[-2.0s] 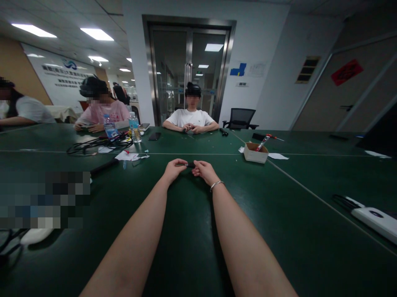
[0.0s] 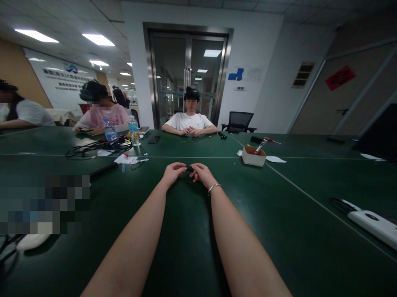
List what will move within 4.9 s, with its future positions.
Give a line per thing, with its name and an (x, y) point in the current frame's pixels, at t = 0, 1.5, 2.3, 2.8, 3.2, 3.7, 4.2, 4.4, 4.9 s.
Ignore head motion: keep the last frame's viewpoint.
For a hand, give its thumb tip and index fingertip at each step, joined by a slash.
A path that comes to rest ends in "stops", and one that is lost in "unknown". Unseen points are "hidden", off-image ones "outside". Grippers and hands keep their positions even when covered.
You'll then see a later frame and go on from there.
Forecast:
small black USB device with silver tip: (189, 169) (189, 168) (189, 168) (190, 168) (189, 168) (188, 170) (188, 170) (185, 169) (178, 163)
left hand: (187, 169)/(185, 166) (186, 168)/(185, 166) (186, 168)/(185, 166) (185, 168)/(185, 166) (185, 167)/(184, 166) (187, 168)/(186, 167) (186, 172)/(188, 171) (186, 170)/(185, 168) (173, 158)/(178, 158)
right hand: (191, 167)/(191, 165) (191, 167)/(192, 164) (192, 166)/(192, 164) (192, 166)/(192, 164) (192, 166)/(191, 164) (190, 168)/(191, 167) (191, 173)/(188, 173) (187, 176)/(186, 175) (178, 176)/(178, 173)

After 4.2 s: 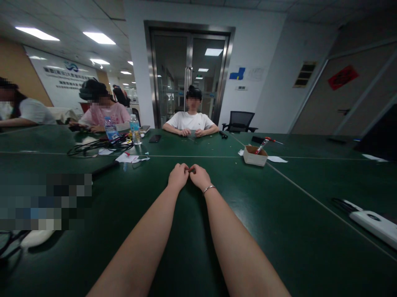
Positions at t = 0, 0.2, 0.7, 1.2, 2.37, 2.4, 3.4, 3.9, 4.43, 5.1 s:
small black USB device with silver tip: (189, 169) (186, 168) (179, 162) (180, 165) (188, 167) stops
left hand: (187, 171)/(189, 170) (186, 170)/(186, 167) (174, 158)/(179, 158) (176, 160)/(178, 158) (183, 164)/(184, 165) (183, 164)/(184, 165) (184, 163)/(184, 168) (187, 164)/(186, 165) stops
right hand: (192, 173)/(189, 172) (188, 175)/(187, 175) (179, 175)/(179, 173) (179, 173)/(178, 166) (191, 167)/(190, 162) stops

